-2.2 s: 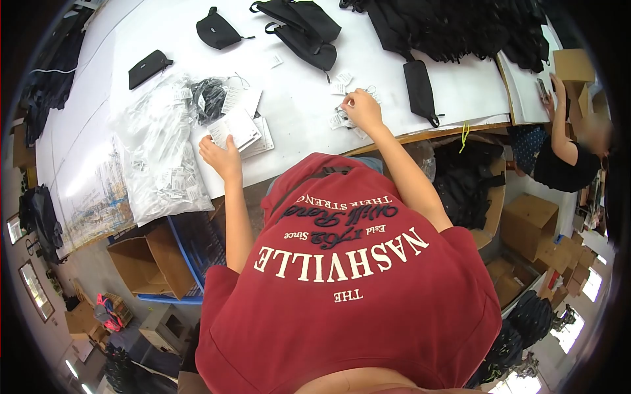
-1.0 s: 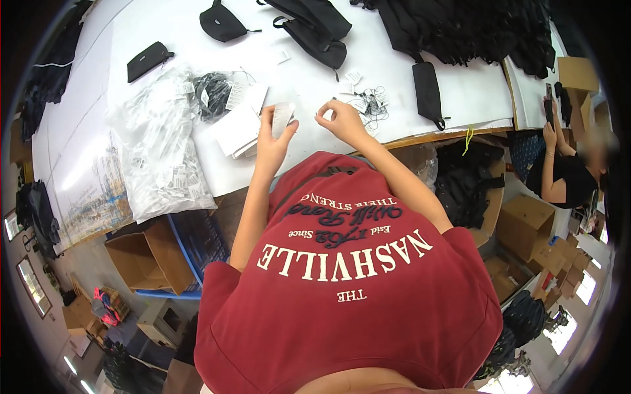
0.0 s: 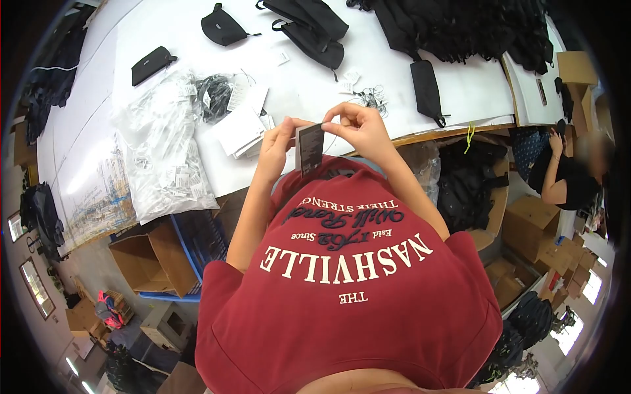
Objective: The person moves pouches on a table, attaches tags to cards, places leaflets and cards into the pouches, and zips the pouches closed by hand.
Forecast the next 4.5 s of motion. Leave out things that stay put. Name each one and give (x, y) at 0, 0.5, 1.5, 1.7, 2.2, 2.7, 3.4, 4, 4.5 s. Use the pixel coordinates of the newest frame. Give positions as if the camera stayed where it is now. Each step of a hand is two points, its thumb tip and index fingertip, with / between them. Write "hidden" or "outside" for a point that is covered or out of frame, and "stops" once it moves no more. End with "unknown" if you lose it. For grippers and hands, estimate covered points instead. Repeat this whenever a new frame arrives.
black zip pouch: (315, 46) (315, 46) (316, 90) (316, 95) (328, 112) (327, 118) (331, 130) (331, 124) (336, 130)
folded black and white tag card: (310, 148) (321, 128) hidden hidden hidden hidden (367, 139) (373, 102) hidden
thin black tag string: (321, 124) (326, 98) (323, 111) (320, 108) (341, 119) (338, 127) (354, 112) hidden hidden
left hand: (304, 124)/(311, 128) (305, 58)/(304, 57) (314, 112)/(317, 107) (304, 107)/(302, 105) (331, 123)/(332, 120) (333, 133)/(333, 135) (325, 127)/(348, 113) (319, 119)/(320, 110) (317, 132)/(314, 122)
right hand: (324, 128)/(326, 123) (332, 107)/(331, 111) (326, 118)/(326, 114) (333, 111)/(333, 107) (348, 111)/(349, 116) (341, 120)/(344, 128) (359, 104)/(362, 113) (391, 96)/(392, 107) (451, 301)/(468, 309)

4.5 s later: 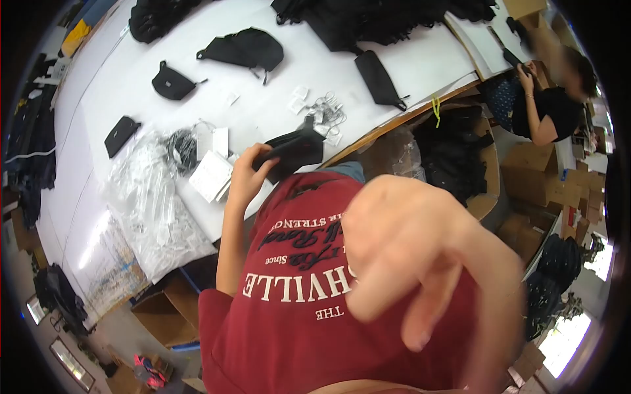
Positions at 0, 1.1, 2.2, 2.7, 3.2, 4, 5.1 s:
black zip pouch: (294, 152) (279, 144) (276, 174) (277, 173) (280, 178) (302, 163) (258, 118)
folded black and white tag card: hidden hidden (345, 134) (375, 80) (308, 94) hidden hidden
thin black tag string: hidden hidden (324, 135) (345, 105) (308, 118) hidden hidden
left hand: (275, 160)/(270, 152) (269, 160)/(267, 162) (260, 184)/(260, 188) (260, 180)/(255, 179) (269, 189)/(261, 187) (303, 131)/(305, 132) (249, 130)/(259, 116)
right hand: (367, 312)/(351, 327) (316, 357)/(309, 363) (346, 135)/(333, 135) (378, 77)/(374, 83) (308, 88)/(306, 103) (329, 171)/(339, 163) (293, 142)/(297, 131)

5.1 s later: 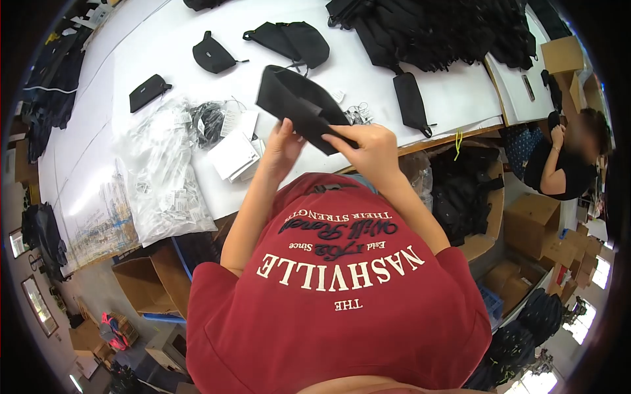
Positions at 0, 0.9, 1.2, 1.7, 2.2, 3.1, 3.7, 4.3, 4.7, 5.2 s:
black zip pouch: (302, 108) (308, 127) (301, 128) (259, 119) (289, 121) (414, 99) (413, 93) (414, 98) stops
folded black and white tag card: hidden hidden hidden hidden hidden (233, 153) (230, 154) (232, 153) (232, 153) (278, 142)
thin black tag string: hidden hidden hidden hidden hidden hidden hidden (369, 126) (394, 127) (342, 116)
left hand: (289, 118)/(299, 107) (319, 140)/(312, 119) (309, 136)/(305, 120) (253, 114)/(263, 110) (264, 120)/(264, 110) (216, 151)/(214, 145) (228, 160)/(203, 158) (230, 159)/(207, 161) (227, 160)/(211, 160) (302, 145)/(280, 126)
right hand: (330, 140)/(335, 131) (327, 97)/(329, 72) (323, 92)/(323, 85) (308, 159)/(309, 157) (307, 149)/(304, 120) (429, 101)/(430, 94) (407, 107)/(420, 92) (372, 128)/(378, 129) (404, 123)/(403, 124) (345, 118)/(342, 117)

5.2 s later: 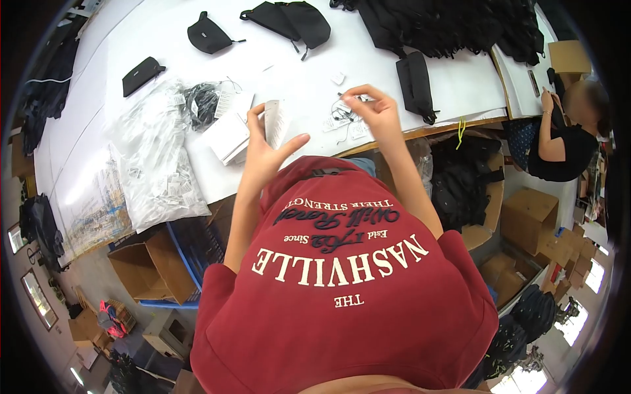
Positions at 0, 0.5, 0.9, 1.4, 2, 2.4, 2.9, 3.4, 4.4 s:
black zip pouch: (270, 18) (270, 18) (270, 18) (270, 18) (263, 25) (306, 99) (297, 95) (299, 99) (299, 114)
black zip pouch: (309, 24) (309, 24) (309, 24) (309, 24) (316, 1) (284, 59) (282, 68) stops
folded black and white tag card: (273, 123) (292, 129) (305, 146) (328, 93) (334, 88) (328, 116) (328, 125) (325, 130) (316, 143)
thin black tag string: (342, 97) (310, 110) (312, 123) (339, 108) (341, 105) (334, 130) (334, 127) (319, 127) (327, 125)
left hand: (298, 127)/(275, 106) (301, 126)/(297, 123) (305, 122)/(308, 126) (291, 48)/(294, 33) (303, 14)/(305, 8) (285, 89)/(269, 80) (310, 128)/(302, 127) (309, 126)/(307, 123) (318, 128)/(317, 124)
right hand: (346, 99)/(343, 98) (314, 117)/(317, 114) (316, 127)/(318, 123) (334, 96)/(338, 102) (339, 95)/(339, 98) (334, 122)/(335, 126) (336, 128)/(339, 128) (321, 134)/(320, 128) (331, 120)/(329, 124)

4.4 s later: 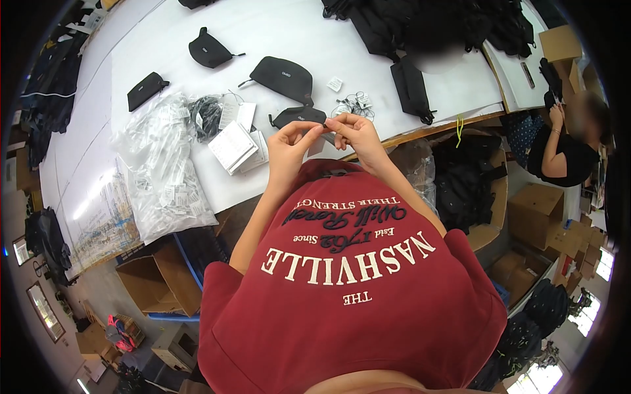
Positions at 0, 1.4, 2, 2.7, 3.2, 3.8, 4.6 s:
black zip pouch: (299, 118) (298, 127) (301, 122) (298, 126) (299, 131) (291, 137) (304, 148)
folded black and white tag card: (317, 146) hidden (352, 160) hidden hidden (323, 131) (376, 72)
thin black tag string: (325, 128) (320, 145) hidden hidden hidden hidden (362, 102)
left hand: (317, 131)/(316, 127) (318, 150)/(316, 150) (306, 140)/(303, 128) (301, 141)/(302, 131) (304, 147)/(304, 137) (284, 141)/(283, 137) (297, 160)/(296, 147)
right hand: (329, 122)/(328, 126) (321, 144)/(326, 146) (314, 125)/(316, 120) (316, 123)/(315, 118) (318, 126)/(317, 122) (321, 137)/(314, 126) (381, 65)/(372, 72)

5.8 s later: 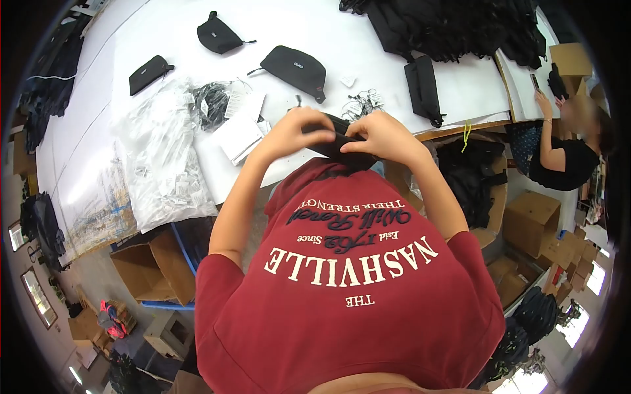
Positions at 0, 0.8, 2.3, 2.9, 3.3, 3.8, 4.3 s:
black zip pouch: (336, 141) (368, 115) (300, 100) (295, 103) (311, 103) (320, 128) (334, 127)
small white sachet: (348, 81) (364, 66) hidden hidden hidden hidden hidden
left hand: (329, 139)/(328, 131) (358, 66)/(359, 59) (293, 91)/(301, 88) (284, 93)/(292, 87) (294, 102)/(300, 89) (288, 121)/(285, 113) (286, 121)/(288, 104)
right hand: (344, 150)/(351, 139) (383, 134)/(388, 131) (338, 135)/(342, 131) (339, 148)/(344, 141) (325, 140)/(327, 107) (350, 132)/(343, 120) (358, 136)/(354, 114)

